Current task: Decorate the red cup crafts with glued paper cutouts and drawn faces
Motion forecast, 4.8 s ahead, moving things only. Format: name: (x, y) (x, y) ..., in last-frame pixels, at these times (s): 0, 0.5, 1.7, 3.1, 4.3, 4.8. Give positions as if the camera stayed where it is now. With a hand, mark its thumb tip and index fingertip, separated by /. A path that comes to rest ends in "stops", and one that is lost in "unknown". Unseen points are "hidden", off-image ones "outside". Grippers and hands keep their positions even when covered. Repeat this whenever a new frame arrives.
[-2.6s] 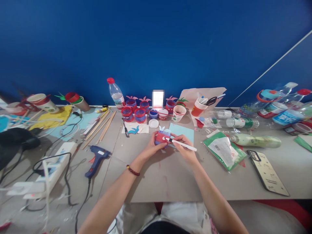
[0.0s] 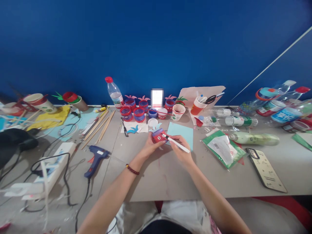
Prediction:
left hand: (166, 141)/(159, 133) (166, 141)/(161, 132) (165, 139)/(161, 130) (158, 133)/(160, 129) (154, 129)/(160, 130) (154, 129)/(160, 130)

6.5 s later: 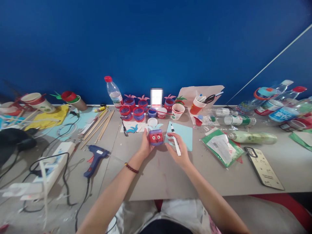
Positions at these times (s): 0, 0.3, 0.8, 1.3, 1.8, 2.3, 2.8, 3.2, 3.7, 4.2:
red and purple cup craft with a face: (156, 137) (157, 139) (160, 139) (160, 139) (160, 139) (162, 140) stops
white marker pen: (175, 141) (172, 141) (171, 142) (166, 143) (167, 145) (173, 148) (182, 142) (179, 142) (177, 142) (175, 143)
white marker cap: hidden hidden hidden hidden hidden (143, 127) (153, 131) (155, 133) (159, 137) (157, 141)
left hand: (146, 128)/(158, 129) (149, 127)/(161, 131) (150, 128)/(158, 129) (130, 128)/(130, 124) (139, 133)/(138, 131) (145, 129)/(145, 127) (152, 132)/(153, 130) (154, 134)/(154, 132) (157, 136)/(157, 135) (161, 142)/(160, 142)
right hand: (168, 144)/(169, 135) (163, 147)/(166, 133) (163, 148)/(164, 134) (163, 146)/(158, 137) (163, 147)/(159, 139) (169, 145)/(164, 140) (175, 140)/(176, 139) (173, 140)/(173, 140) (170, 141)/(171, 141) (170, 142)/(170, 143)

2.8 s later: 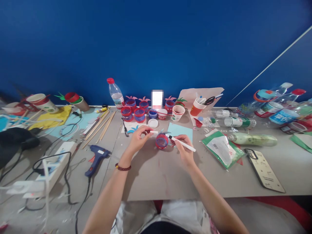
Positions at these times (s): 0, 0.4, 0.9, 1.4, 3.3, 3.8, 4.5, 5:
white marker pen: (182, 143) (179, 142) (177, 142) (175, 143) hidden (272, 166) stops
white marker cap: (154, 132) (156, 134) (159, 137) (157, 142) hidden (262, 151) stops
left hand: (152, 133)/(153, 131) (154, 134)/(154, 132) (158, 137)/(158, 136) (161, 143)/(161, 143) (166, 146)/(159, 129) (166, 148)/(160, 129) (156, 133)/(158, 132) (160, 135)/(158, 132)
right hand: (175, 141)/(176, 140) (173, 141)/(173, 141) (171, 142)/(171, 142) (170, 143)/(170, 144) unknown

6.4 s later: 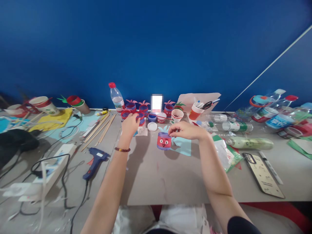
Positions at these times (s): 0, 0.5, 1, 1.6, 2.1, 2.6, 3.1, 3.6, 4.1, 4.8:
red and purple cup craft with a face: (164, 141) (163, 142) (149, 131) (140, 118) stops
red cup craft with a purple band: (140, 119) (140, 121) (133, 115) (118, 104) (119, 104) (133, 111) (152, 124) (158, 120) (157, 121) (143, 109)
right hand: (171, 135)/(169, 137) (169, 136)/(167, 138) (156, 129)/(154, 131) (147, 119)/(144, 120) (146, 118)/(143, 119) (149, 112)/(146, 112) (153, 122)/(148, 120) (163, 117)/(152, 118) (168, 111)/(152, 117) (172, 108)/(158, 109)

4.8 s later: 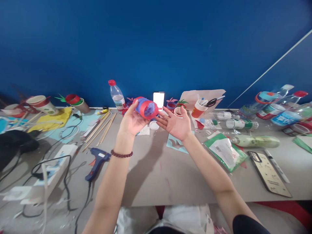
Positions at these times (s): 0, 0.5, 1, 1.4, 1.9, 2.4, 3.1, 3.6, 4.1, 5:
red cup craft with a purple band: (146, 109) (155, 116) (162, 117) (161, 119) (159, 116) (158, 116) (160, 119) (162, 121) (162, 122) (165, 128)
left hand: (140, 99)/(149, 102) (161, 118)/(151, 99) (164, 116)/(154, 100) (169, 121)/(164, 113) (162, 122)/(159, 109) (164, 114)/(162, 112) (167, 121)/(157, 110) (167, 125)/(157, 111) (167, 127)/(156, 109) (156, 111)/(156, 105)
right hand: (176, 106)/(160, 108) (162, 122)/(161, 109) (164, 121)/(160, 108) (165, 124)/(161, 109) (167, 121)/(165, 106) (171, 119)/(170, 102) (168, 118)/(168, 105) (164, 122)/(165, 109) (163, 123)/(165, 109) (165, 130)/(164, 114)

